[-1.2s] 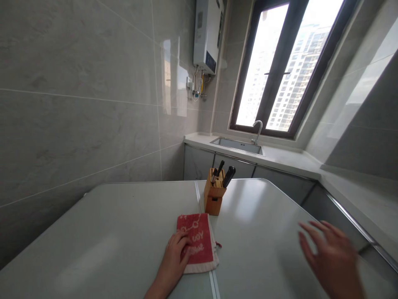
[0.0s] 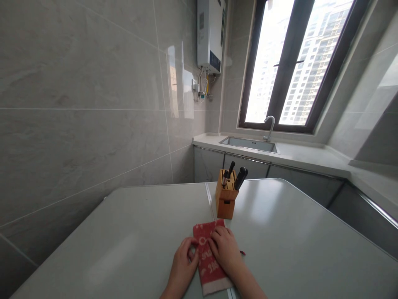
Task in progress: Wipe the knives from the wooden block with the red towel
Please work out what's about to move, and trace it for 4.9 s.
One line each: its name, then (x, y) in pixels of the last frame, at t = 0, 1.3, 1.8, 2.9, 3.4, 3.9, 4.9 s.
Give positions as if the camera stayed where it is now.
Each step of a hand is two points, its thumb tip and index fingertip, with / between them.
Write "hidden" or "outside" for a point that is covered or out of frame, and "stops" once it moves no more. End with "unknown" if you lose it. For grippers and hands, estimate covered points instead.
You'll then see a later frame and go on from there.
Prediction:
red towel with white pattern: (210, 256) (202, 249) (203, 250) (202, 250) (201, 249) (197, 237) (201, 230)
kitchen knife with black and steel handle: hidden hidden hidden (249, 172) (214, 211) (197, 243) (204, 240)
left hand: (197, 249)/(200, 245) (187, 243)/(191, 242) (192, 249)/(196, 246) (199, 250)/(199, 252) (189, 240)/(191, 244) (185, 238)/(191, 247) (187, 239)/(195, 248)
right hand: (212, 238)/(210, 240) (224, 200)/(236, 193) (237, 193)/(252, 183) (248, 178)/(248, 171) (214, 213)/(216, 201) (200, 251)/(194, 241) (197, 259)/(193, 255)

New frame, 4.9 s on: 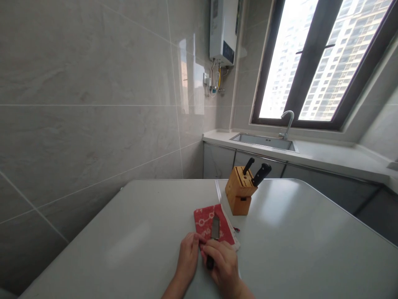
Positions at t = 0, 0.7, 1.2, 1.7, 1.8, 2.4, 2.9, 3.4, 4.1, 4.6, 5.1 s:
red towel with white pattern: (211, 226) (214, 225) (215, 228) (214, 227) (214, 227) (215, 225) (216, 222) (220, 221) (221, 228) (219, 230) (216, 233)
kitchen knife with black and steel handle: (214, 237) (210, 229) (201, 232) (194, 228) (190, 225) (186, 224) (190, 224) (201, 227) (212, 226) (210, 226) (214, 227)
left hand: (197, 233)/(205, 243) (199, 233)/(206, 242) (200, 234)/(205, 244) (197, 232)/(200, 236) (196, 232)/(197, 233) (188, 227)/(193, 228) (192, 228)/(196, 229) (203, 236)/(204, 236) (207, 242)/(208, 236) (206, 240)/(206, 238) (208, 240)/(210, 242)
right hand: (207, 255)/(203, 250) (212, 253)/(201, 246) (209, 254)/(196, 249) (207, 251)/(195, 237) (208, 247)/(199, 231) (208, 250)/(206, 232) (221, 230)/(215, 230) (233, 224)/(228, 218) (226, 224)/(225, 221) (223, 229)/(223, 221) (218, 231)/(217, 227)

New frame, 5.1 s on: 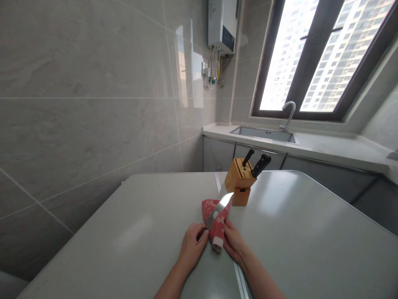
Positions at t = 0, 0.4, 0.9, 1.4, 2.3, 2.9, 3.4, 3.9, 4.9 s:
red towel with white pattern: (216, 223) (214, 222) (214, 221) (213, 224) (224, 217) (234, 219) (225, 217) (227, 210) (216, 226)
kitchen knife with black and steel handle: (213, 217) (214, 217) (214, 217) (221, 213) (216, 223) (211, 214) (208, 209) (204, 208) (200, 208)
left hand: (208, 229)/(210, 231) (210, 233)/(211, 233) (210, 234)/(209, 234) (213, 240)/(213, 237) (208, 231)/(209, 229) (201, 223)/(202, 223) (199, 222)/(200, 222) (196, 221)/(197, 219) (195, 220)/(196, 219)
right hand: (218, 221)/(216, 217) (218, 219)/(216, 217) (216, 224)/(214, 220) (212, 227)/(213, 227) (226, 215)/(224, 214) (238, 210)/(237, 208) (232, 213)/(227, 210) (226, 218)/(228, 210) (226, 218)/(231, 208)

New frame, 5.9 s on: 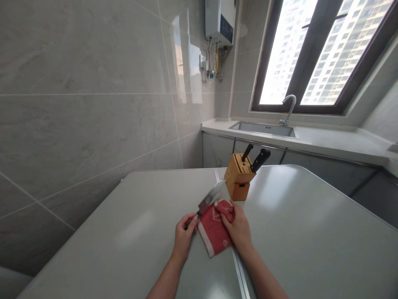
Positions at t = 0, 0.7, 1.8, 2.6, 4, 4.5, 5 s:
red towel with white pattern: (216, 227) (220, 219) (221, 218) (216, 221) stops
kitchen knife with black and steel handle: (205, 205) (205, 206) (215, 214) (221, 220) stops
left hand: (197, 217)/(198, 215) (198, 218)/(198, 216) (207, 226)/(208, 225) (210, 229)/(210, 227) (211, 231)/(211, 228) (210, 229)/(211, 226) (210, 229)/(210, 222)
right hand: (224, 212)/(229, 200) (234, 205)/(233, 205) (226, 209)/(223, 210) (216, 222)/(218, 219) (215, 220)/(214, 218) (217, 217)/(217, 214) (218, 217)/(218, 213)

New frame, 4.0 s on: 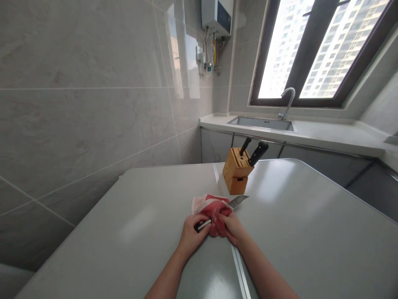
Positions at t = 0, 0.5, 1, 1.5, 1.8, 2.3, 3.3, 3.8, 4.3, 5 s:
kitchen knife with black and steel handle: (221, 213) (219, 213) (219, 213) (215, 213) (212, 213) (203, 213) (195, 212) stops
left hand: (209, 224)/(209, 221) (208, 222)/(209, 220) (208, 222)/(208, 216) (204, 218)/(204, 216) (196, 212)/(199, 213) (186, 210)/(187, 209) (175, 209)/(180, 207) (177, 207)/(181, 208) unknown
right hand: (213, 213)/(213, 212) (215, 211)/(215, 208) (216, 210)/(216, 206) (217, 209)/(215, 203) (219, 208)/(216, 202) (218, 207)/(217, 200) stops

